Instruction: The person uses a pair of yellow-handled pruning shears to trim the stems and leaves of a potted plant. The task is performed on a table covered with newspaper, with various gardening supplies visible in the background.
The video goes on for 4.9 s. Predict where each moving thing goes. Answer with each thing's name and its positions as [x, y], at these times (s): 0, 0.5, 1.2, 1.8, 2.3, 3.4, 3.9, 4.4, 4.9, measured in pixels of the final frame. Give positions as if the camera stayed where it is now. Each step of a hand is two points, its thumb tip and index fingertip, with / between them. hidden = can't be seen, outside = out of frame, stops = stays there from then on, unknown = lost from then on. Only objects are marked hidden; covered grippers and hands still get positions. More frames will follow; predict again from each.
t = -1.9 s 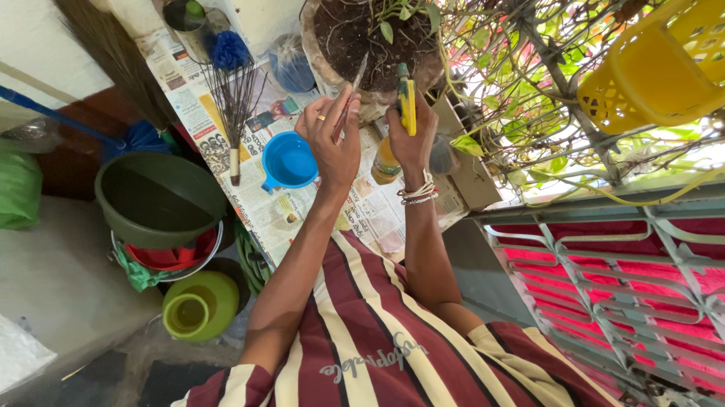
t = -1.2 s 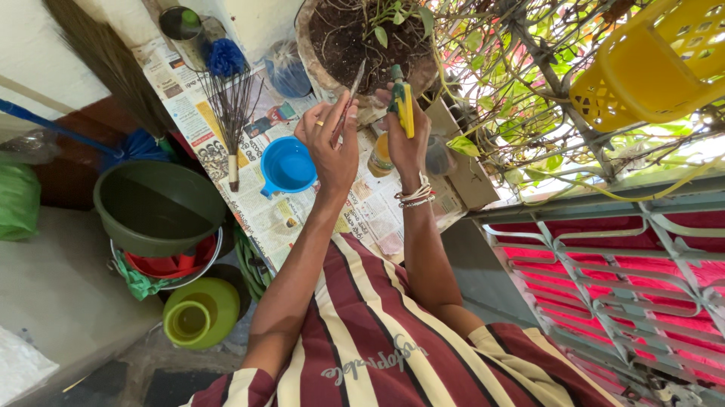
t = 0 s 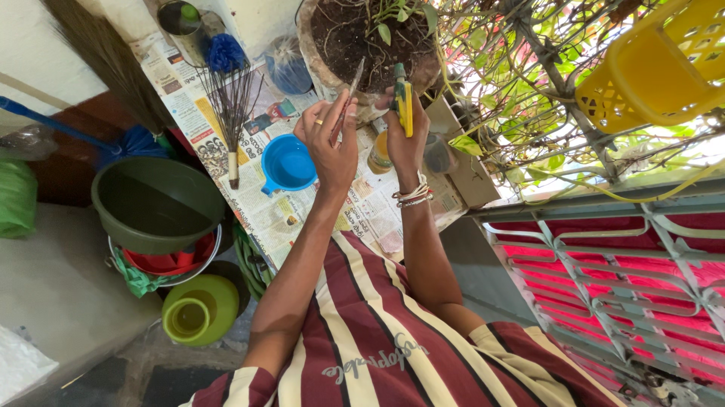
small knife with reddish-brown handle: [351, 93] [350, 94] [352, 97] [349, 101] [358, 104] [362, 94] [352, 91] [354, 97] [360, 107]
right hand: [391, 113]/[390, 92] [389, 112]/[387, 99] [386, 116]/[384, 101] [384, 120]/[387, 106] [390, 123]/[389, 103] [394, 110]/[393, 96] [387, 111]/[388, 84] [381, 111]/[382, 93] [388, 112]/[388, 96]

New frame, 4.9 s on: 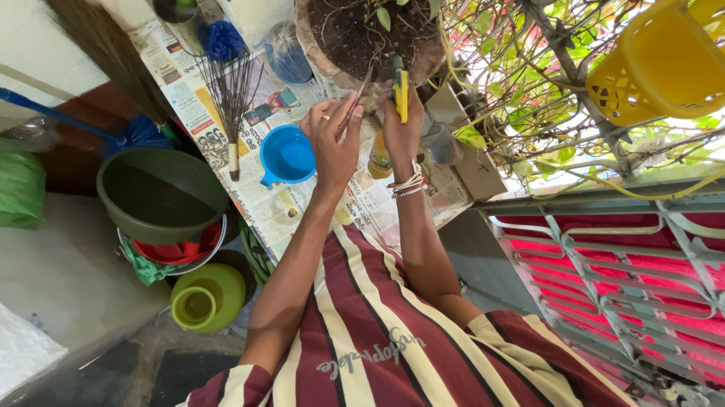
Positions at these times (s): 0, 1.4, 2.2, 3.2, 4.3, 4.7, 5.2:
small knife with reddish-brown handle: [359, 96] [363, 95] [350, 96] [341, 99] [332, 85] [315, 77] [317, 74]
left hand: [362, 112]/[355, 93] [362, 111]/[358, 93] [353, 110]/[351, 95] [344, 110]/[341, 96] [340, 104]/[330, 84] [325, 93]/[313, 70] [327, 91]/[314, 67]

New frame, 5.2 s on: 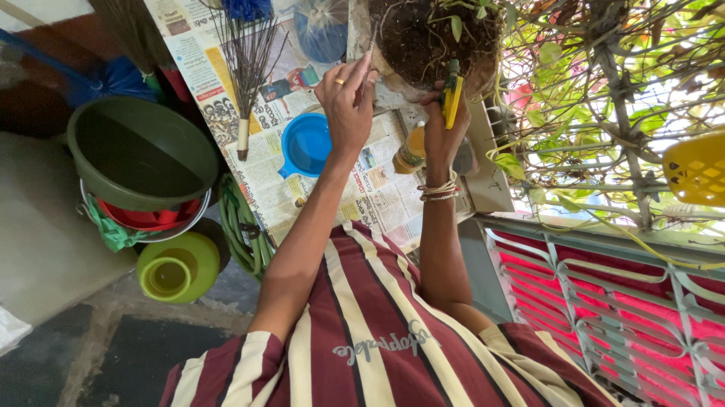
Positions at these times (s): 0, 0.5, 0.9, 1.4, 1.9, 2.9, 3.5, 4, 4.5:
small knife with reddish-brown handle: [368, 61] [372, 58] [372, 52] [373, 45] [372, 40] [365, 36] [364, 41] [371, 51] [370, 59]
left hand: [373, 80]/[368, 53] [373, 83]/[370, 55] [376, 76]/[369, 51] [377, 69]/[372, 44] [373, 63]/[370, 37] [368, 61]/[364, 33] [371, 64]/[364, 39] [372, 75]/[370, 49] [374, 85]/[369, 60]

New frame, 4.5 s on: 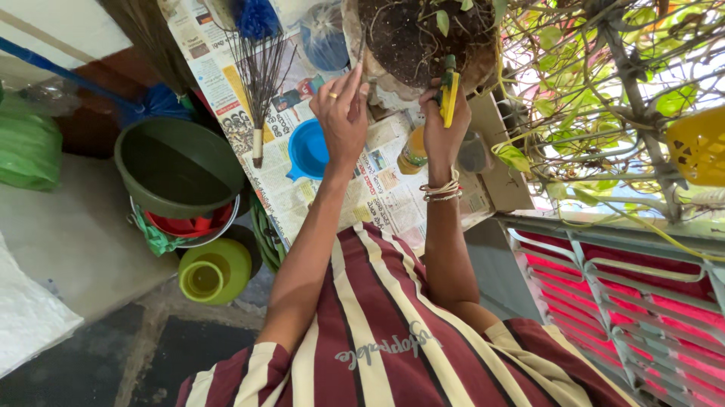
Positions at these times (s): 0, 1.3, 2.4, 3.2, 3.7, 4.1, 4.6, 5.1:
spray bottle with yellow and green trigger head: [449, 103] [468, 105] stops
small knife with reddish-brown handle: [360, 63] [382, 82] [389, 87] [388, 86] [387, 89] [383, 82] stops
left hand: [367, 88]/[359, 64] [382, 96]/[380, 82] [388, 102]/[385, 86] [387, 102]/[385, 85] [389, 100]/[386, 87] [387, 98]/[381, 78] [386, 99]/[382, 85] [389, 94]/[384, 75]
right hand: [432, 100]/[434, 83] [453, 104]/[454, 90] [447, 103]/[449, 87] stops

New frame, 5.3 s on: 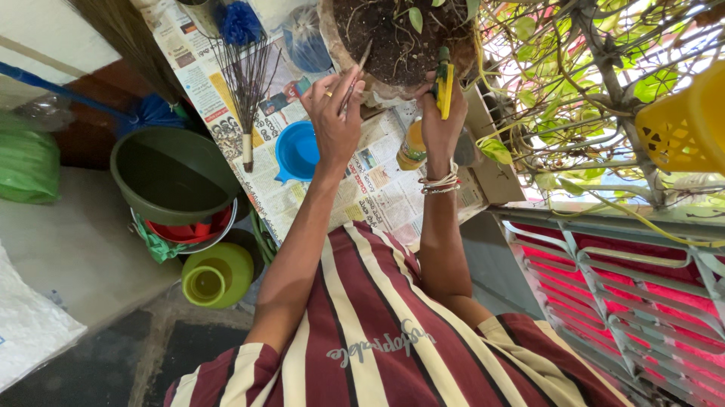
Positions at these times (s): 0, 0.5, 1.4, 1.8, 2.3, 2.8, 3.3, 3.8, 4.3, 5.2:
spray bottle with yellow and green trigger head: [444, 95] [444, 96] [445, 96] [443, 97] [445, 97] [445, 98] [443, 99] [443, 91] [438, 82] [429, 95]
small knife with reddish-brown handle: [359, 71] [361, 81] [362, 79] [361, 81] [367, 85] [368, 84] [370, 81] [374, 83] [373, 82] [363, 78]
left hand: [364, 87]/[358, 67] [364, 97]/[358, 79] [365, 96]/[359, 77] [365, 97]/[359, 79] [366, 101]/[362, 85] [368, 98]/[367, 81] [371, 96]/[368, 78] [375, 100]/[370, 83] [373, 99]/[370, 82] [364, 96]/[361, 79]
right hand: [429, 95]/[429, 76] [428, 96]/[428, 79] [429, 96]/[428, 79] [428, 98]/[427, 80] [428, 98]/[428, 81] [429, 97]/[429, 82] [427, 96]/[427, 80] [427, 92]/[434, 69] [425, 83]/[426, 54] [416, 94]/[411, 85]

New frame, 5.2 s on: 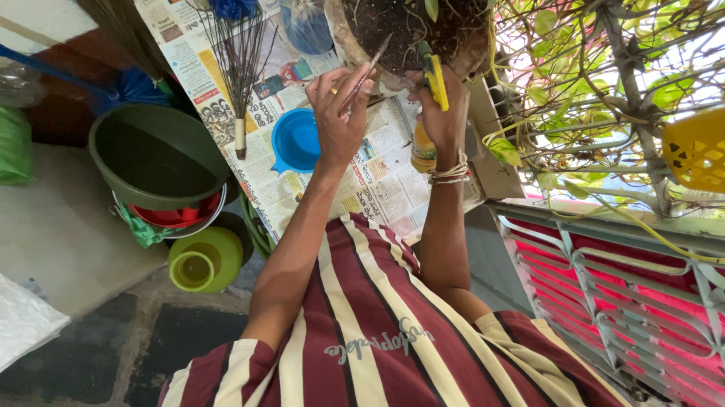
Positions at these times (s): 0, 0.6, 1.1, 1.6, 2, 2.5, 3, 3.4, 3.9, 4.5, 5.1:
spray bottle with yellow and green trigger head: [436, 87] [440, 83] [452, 88] [451, 83] [470, 77] [469, 72] [478, 70] [480, 64] [478, 67] [484, 71] [378, 55]
small knife with reddish-brown handle: [370, 67] [368, 69] [369, 70] [368, 71] [368, 69] [367, 66] [367, 66] [371, 65] [366, 63] [362, 61] [327, 58]
left hand: [371, 86]/[369, 68] [368, 89]/[364, 70] [369, 90]/[365, 71] [368, 91]/[364, 72] [368, 89]/[364, 70] [367, 85]/[362, 66] [367, 86]/[364, 67] [370, 84]/[367, 66] [364, 83]/[362, 65] [361, 83]/[357, 64] [331, 78]/[326, 59]
right hand: [423, 85]/[419, 76] [426, 79]/[424, 68] [438, 90]/[427, 80] [438, 83]/[431, 66] [455, 72]/[454, 57] [453, 70]/[451, 50] [464, 64]/[459, 54] [464, 57]/[462, 47] [464, 65]/[466, 41] [462, 69]/[469, 36] [365, 64]/[361, 54]

